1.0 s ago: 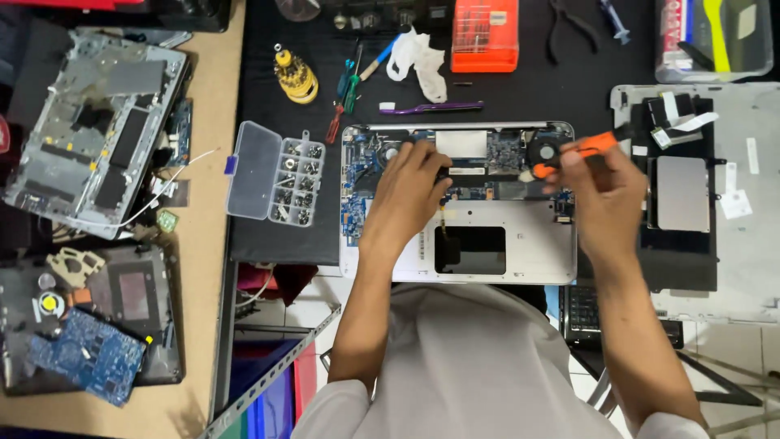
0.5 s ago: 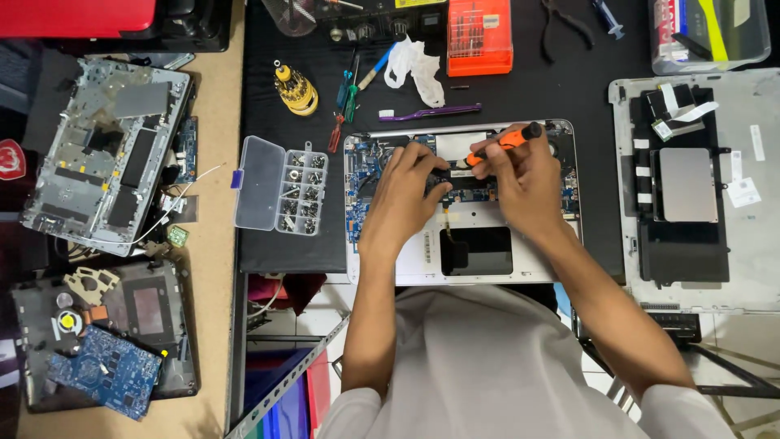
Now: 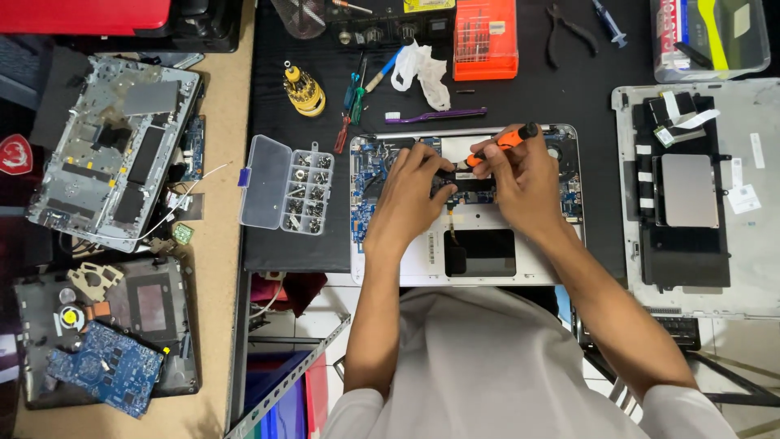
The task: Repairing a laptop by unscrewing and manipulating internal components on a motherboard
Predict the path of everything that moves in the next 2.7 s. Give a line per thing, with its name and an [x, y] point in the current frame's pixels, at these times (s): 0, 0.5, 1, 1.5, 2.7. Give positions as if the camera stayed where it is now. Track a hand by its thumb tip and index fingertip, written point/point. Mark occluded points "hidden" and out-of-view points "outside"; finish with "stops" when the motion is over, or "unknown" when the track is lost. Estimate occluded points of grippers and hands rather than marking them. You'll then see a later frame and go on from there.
orange and black screwdriver: [497, 145] [497, 147] [478, 143] [445, 151] hidden
left hand: [452, 191]/[450, 172] [451, 191]/[451, 175] [450, 190]/[449, 175] [451, 194]/[443, 176] [366, 177]/[378, 161]
right hand: [492, 147]/[498, 141] [491, 146]/[499, 142] [460, 139]/[483, 142] [440, 157]/[455, 155] [453, 164]/[465, 160]

